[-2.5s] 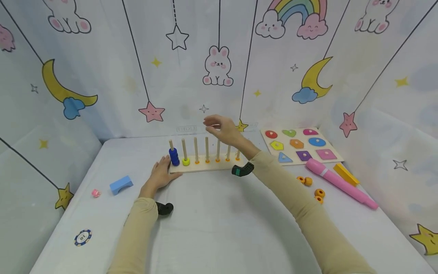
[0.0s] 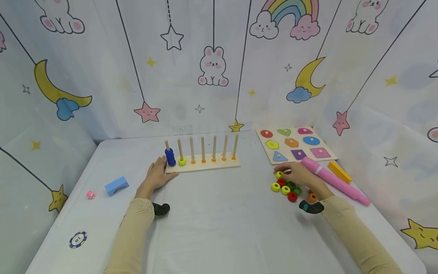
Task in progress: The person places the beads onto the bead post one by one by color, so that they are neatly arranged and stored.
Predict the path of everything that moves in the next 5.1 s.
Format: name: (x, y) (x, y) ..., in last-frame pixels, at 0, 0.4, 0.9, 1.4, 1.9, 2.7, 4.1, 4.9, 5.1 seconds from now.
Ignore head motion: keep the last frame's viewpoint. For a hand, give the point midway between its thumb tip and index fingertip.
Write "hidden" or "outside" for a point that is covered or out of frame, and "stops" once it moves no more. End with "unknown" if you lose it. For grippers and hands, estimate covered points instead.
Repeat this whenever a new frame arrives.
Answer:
yellow bead: (279, 175) (273, 159) (251, 141) (221, 132) (197, 131) (178, 138) (182, 159) stops
right hand: (278, 174) (272, 157) (253, 139) (222, 130) (196, 129) (176, 134) (222, 124) (261, 140) (269, 148)

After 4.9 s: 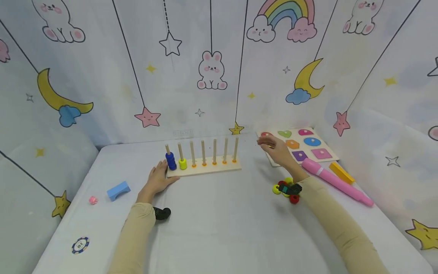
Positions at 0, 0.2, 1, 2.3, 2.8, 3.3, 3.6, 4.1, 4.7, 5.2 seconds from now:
yellow bead: (276, 189) (276, 189) (276, 190) (268, 171) (240, 141) (198, 138) (183, 138) (178, 143) (182, 159) (182, 159)
right hand: (261, 142) (269, 149) (271, 180) (266, 169) (239, 137) (195, 134) (181, 136) (175, 138) (191, 131) (220, 125)

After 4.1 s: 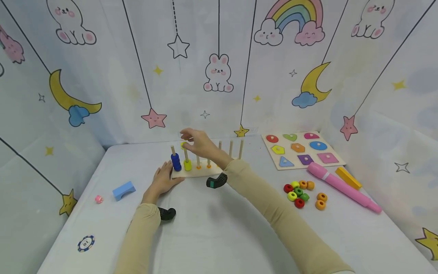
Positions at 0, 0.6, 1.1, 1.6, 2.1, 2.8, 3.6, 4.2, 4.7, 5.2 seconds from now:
yellow bead: (184, 145) (187, 160) stops
yellow bead: (295, 184) (295, 184) (295, 184) (295, 184) (295, 184) (295, 184) (294, 183) (289, 171) (264, 151) (227, 133)
right hand: (181, 139) (197, 133) (225, 127) (250, 131) (270, 146) (298, 163) (295, 182) (290, 171) (263, 150) (225, 133)

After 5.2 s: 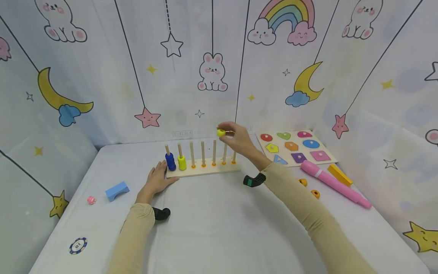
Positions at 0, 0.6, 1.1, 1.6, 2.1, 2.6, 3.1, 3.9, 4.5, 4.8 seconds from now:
yellow bead: (221, 132) (184, 138) (178, 142) (181, 156) stops
right hand: (220, 132) (183, 137) (176, 142) (179, 137) (204, 129) (233, 129) (256, 136) (304, 155) (301, 170) (289, 187)

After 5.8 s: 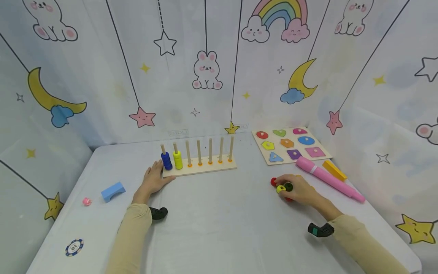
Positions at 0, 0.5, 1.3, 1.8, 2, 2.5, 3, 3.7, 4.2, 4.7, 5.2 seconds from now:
yellow bead: (281, 189) (270, 163) (227, 140) (195, 135) (188, 135) (175, 141) (176, 151) stops
right hand: (279, 187) (269, 163) (226, 140) (193, 134) (185, 133) (171, 140) (171, 138) (202, 123) (234, 123) (257, 142) (266, 162)

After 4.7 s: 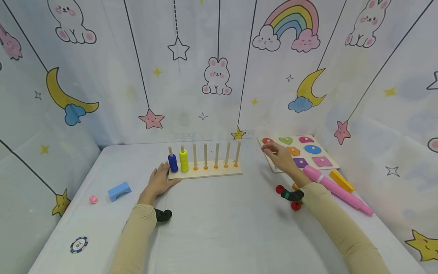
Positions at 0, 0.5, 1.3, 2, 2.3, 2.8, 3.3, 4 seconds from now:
red bead: (280, 190) (280, 190) (280, 188) (270, 174) (262, 162) (240, 148) (210, 138) (191, 142)
right hand: (265, 148) (273, 168) (277, 186) (268, 171) (261, 158) (241, 142) (210, 135) (189, 141)

